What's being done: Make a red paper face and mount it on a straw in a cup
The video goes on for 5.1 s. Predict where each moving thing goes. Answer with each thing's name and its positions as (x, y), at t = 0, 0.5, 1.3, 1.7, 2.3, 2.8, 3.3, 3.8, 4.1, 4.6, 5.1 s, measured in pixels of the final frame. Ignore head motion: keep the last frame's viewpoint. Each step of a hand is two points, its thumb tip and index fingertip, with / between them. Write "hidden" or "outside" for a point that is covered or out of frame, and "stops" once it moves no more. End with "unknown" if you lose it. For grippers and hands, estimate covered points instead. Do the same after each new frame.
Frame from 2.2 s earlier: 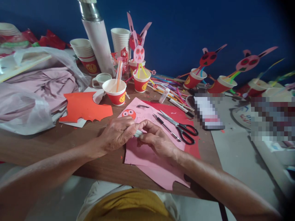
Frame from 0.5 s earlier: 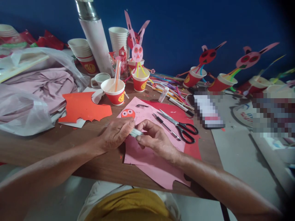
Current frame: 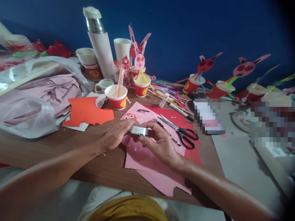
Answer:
roll of clear tape: (138, 131) (139, 135) (142, 131) (141, 131) (139, 132) (139, 130) (139, 135) (140, 137) stops
left hand: (134, 119)/(140, 131) (135, 134)/(137, 136) (139, 128)/(141, 127) (136, 133)/(141, 130) (133, 134)/(139, 135) (132, 133)/(138, 132) (136, 137)/(136, 136) (136, 139)/(138, 137) (140, 139)/(137, 137) (133, 141)/(139, 139) (132, 144)/(139, 140)
right hand: (138, 138)/(139, 129) (137, 139)/(134, 132) (140, 137)/(137, 128) (143, 134)/(140, 130) (140, 135)/(139, 131) (139, 135)/(140, 130) (139, 137)/(139, 134) (139, 138)/(139, 135) (138, 138)/(138, 135) (141, 139)/(137, 136) (142, 141)/(136, 136)

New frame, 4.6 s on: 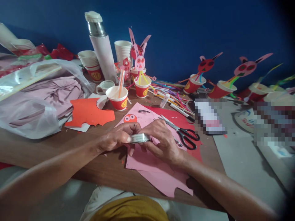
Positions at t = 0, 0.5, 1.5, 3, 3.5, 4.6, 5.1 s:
roll of clear tape: (140, 139) (140, 139) (142, 137) (146, 130) (145, 131) (143, 133) (143, 134)
left hand: (134, 141)/(139, 139) (133, 144)/(140, 140) (136, 140)/(140, 142) (134, 125)/(139, 124) (133, 130)/(140, 130) (132, 127)/(137, 130) (133, 129)/(136, 132)
right hand: (141, 140)/(137, 136) (143, 141)/(137, 136) (142, 144)/(139, 134) (146, 134)/(145, 128) (144, 134)/(144, 129) (144, 129)/(143, 127) (144, 130)/(142, 129)

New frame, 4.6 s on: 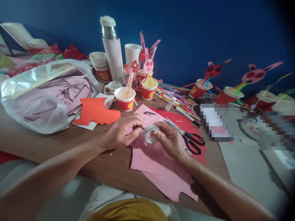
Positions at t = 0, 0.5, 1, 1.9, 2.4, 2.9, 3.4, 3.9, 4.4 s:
roll of clear tape: (151, 134) (150, 135) (153, 131) (152, 132) (152, 132) (155, 132) (156, 132) (150, 137) (155, 129)
left hand: (140, 128)/(145, 130) (141, 130)/(144, 133) (143, 128)/(144, 130) (144, 126)/(142, 127) (145, 123)/(142, 125) (144, 123)/(143, 125) (143, 120)/(141, 122) (144, 125)/(141, 127) (143, 122)/(143, 121)
right hand: (151, 131)/(149, 129) (151, 131)/(149, 130) (155, 126)/(150, 128) (157, 130)/(154, 125) (146, 136)/(151, 128) (151, 129)/(151, 129) (150, 132)/(148, 124) (148, 135)/(142, 131) (155, 129)/(151, 132)

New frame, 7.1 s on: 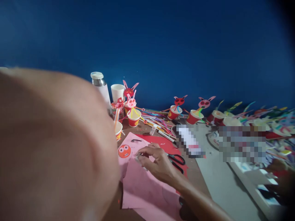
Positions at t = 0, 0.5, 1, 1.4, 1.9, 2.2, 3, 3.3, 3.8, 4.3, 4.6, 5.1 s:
roll of clear tape: (139, 159) (137, 158) (143, 146) (146, 140) (145, 138) (144, 138) (144, 141) (146, 142) (146, 143) (149, 145) (148, 144) (147, 144)
right hand: (142, 156)/(137, 158) (140, 156)/(135, 159) (144, 148)/(139, 148) (145, 141)/(141, 141) (144, 139)/(142, 141) (145, 140)/(142, 142) (141, 144)/(140, 140) (139, 143)/(140, 140) (142, 144)/(139, 141) (144, 147)/(141, 146) (146, 145)/(140, 138) (143, 145)/(143, 139)

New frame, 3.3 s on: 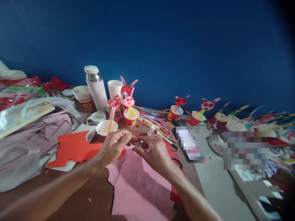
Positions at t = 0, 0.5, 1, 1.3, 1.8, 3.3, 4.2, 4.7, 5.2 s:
roll of clear tape: (140, 145) (141, 146) (143, 149) (143, 148) (141, 148) (127, 149) (129, 145) (136, 146) (138, 149)
black-handled scissors: (177, 163) hidden hidden hidden hidden (164, 160) (144, 191) (141, 185) (139, 184)
left hand: (132, 134)/(135, 141) (132, 131)/(134, 138) (132, 130)/(133, 139) (133, 134)/(133, 136) (129, 141)/(128, 143) (108, 154)/(109, 153) (109, 150)/(110, 153) (113, 150)/(112, 153) (113, 154)/(114, 154)
right hand: (133, 146)/(135, 142) (136, 148)/(133, 144) (138, 150)/(135, 149) (140, 149)/(134, 140) (137, 148)/(137, 142) (173, 167)/(168, 159) (152, 217)/(143, 194) (150, 200)/(139, 188) (146, 202)/(137, 185)

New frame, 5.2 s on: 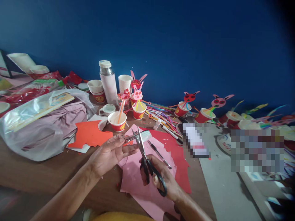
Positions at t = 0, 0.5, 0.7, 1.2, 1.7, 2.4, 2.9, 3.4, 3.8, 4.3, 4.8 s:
roll of clear tape: (145, 136) (143, 136) (142, 137) (142, 138) (143, 140) (141, 137) (142, 139) (140, 139) (137, 137) (142, 132) (144, 130)
black-handled scissors: (147, 162) (145, 162) (145, 163) (145, 163) (146, 163) (178, 155) (178, 155) (181, 155) stops
left hand: (123, 138)/(124, 139) (122, 139)/(124, 138) (122, 140)/(124, 139) (121, 140)/(123, 140) (124, 140)/(124, 140) (127, 138)/(128, 139) (127, 140)/(128, 140) (130, 140)/(128, 141) (132, 137)/(132, 138) (139, 141)/(141, 135) (144, 142)/(149, 135)
right hand: (152, 178)/(144, 167) (148, 180)/(142, 166) (147, 182)/(142, 167) (148, 178)/(142, 167) (147, 178)/(143, 167) (183, 165)/(179, 154) (183, 159)/(179, 155) (141, 143)/(139, 139) (143, 140)/(141, 142) (154, 139)/(154, 143) (168, 131)/(167, 134)

